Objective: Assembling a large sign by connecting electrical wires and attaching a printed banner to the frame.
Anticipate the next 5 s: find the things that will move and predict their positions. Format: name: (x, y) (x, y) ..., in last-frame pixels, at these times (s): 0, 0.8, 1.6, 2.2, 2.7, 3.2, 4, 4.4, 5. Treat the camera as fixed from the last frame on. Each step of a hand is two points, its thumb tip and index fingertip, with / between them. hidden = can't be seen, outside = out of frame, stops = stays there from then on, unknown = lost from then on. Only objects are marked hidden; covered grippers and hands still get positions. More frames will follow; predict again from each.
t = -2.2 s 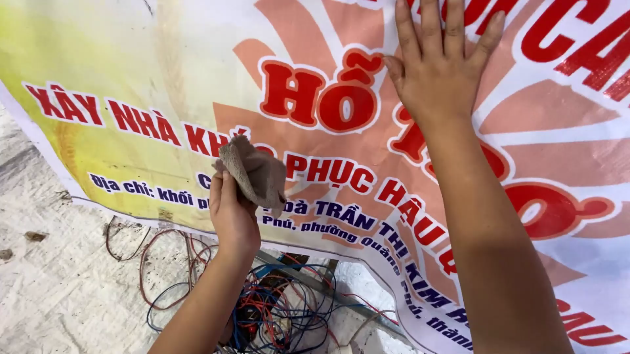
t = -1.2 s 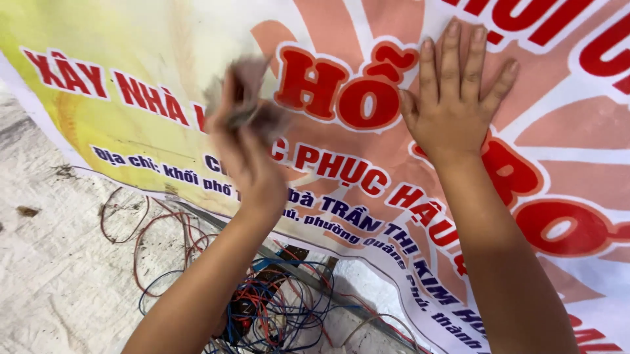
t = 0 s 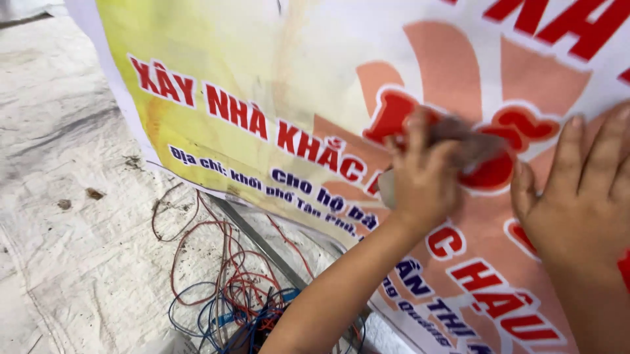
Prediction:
gray-brown cleaning rag: (448, 149) (282, 59) (307, 55) (241, 51) (323, 177) (406, 218) (280, 119) (292, 111) (336, 166)
left hand: (453, 156)/(455, 143) (277, 47)/(273, 37) (307, 47)/(304, 40) (233, 46)/(228, 44) (322, 180)/(320, 175) (405, 220)/(410, 212) (278, 123)/(270, 117) (287, 111)/(283, 107) (335, 168)/(330, 164)
right hand: (523, 152)/(577, 116) (509, 193)/(561, 145) (513, 188)/(565, 139) (507, 186)/(560, 137) (544, 218)/(576, 186) (565, 208)/(570, 212) (547, 217)/(554, 217) (546, 232)/(548, 197) (552, 214)/(564, 207)

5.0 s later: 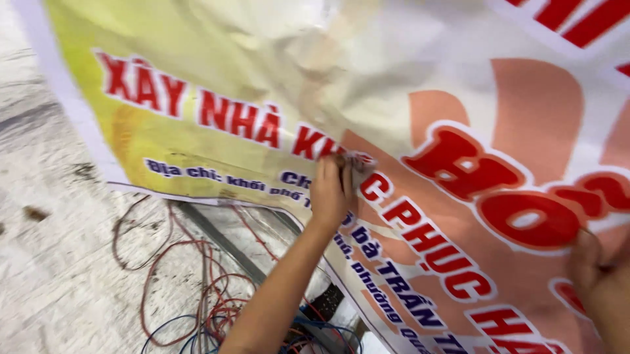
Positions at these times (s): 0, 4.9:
gray-brown cleaning rag: (352, 167) (490, 351)
left hand: (350, 169)/(345, 164) (500, 333)/(533, 337)
right hand: (592, 240)/(606, 234) (587, 243)/outside

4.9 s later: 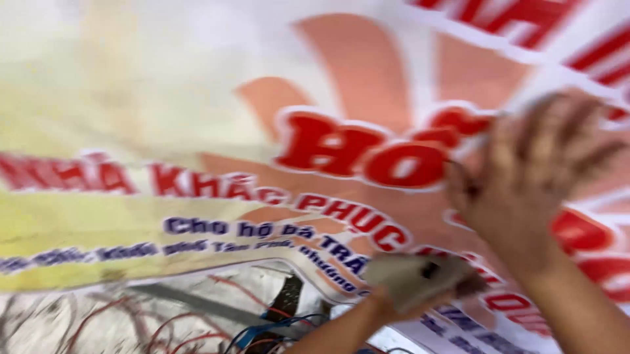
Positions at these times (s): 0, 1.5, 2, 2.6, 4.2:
gray-brown cleaning rag: (421, 278) (344, 281) (349, 251) (309, 254) hidden
left hand: (424, 258)/(450, 250) (354, 288)/(353, 274) (344, 253)/(349, 238) (307, 262)/(312, 251) (290, 313)/(280, 297)
right hand: (453, 155)/(504, 105) (455, 144)/(495, 92) (472, 168)/(523, 126) (477, 173)/(528, 142) (591, 325)/(580, 310)

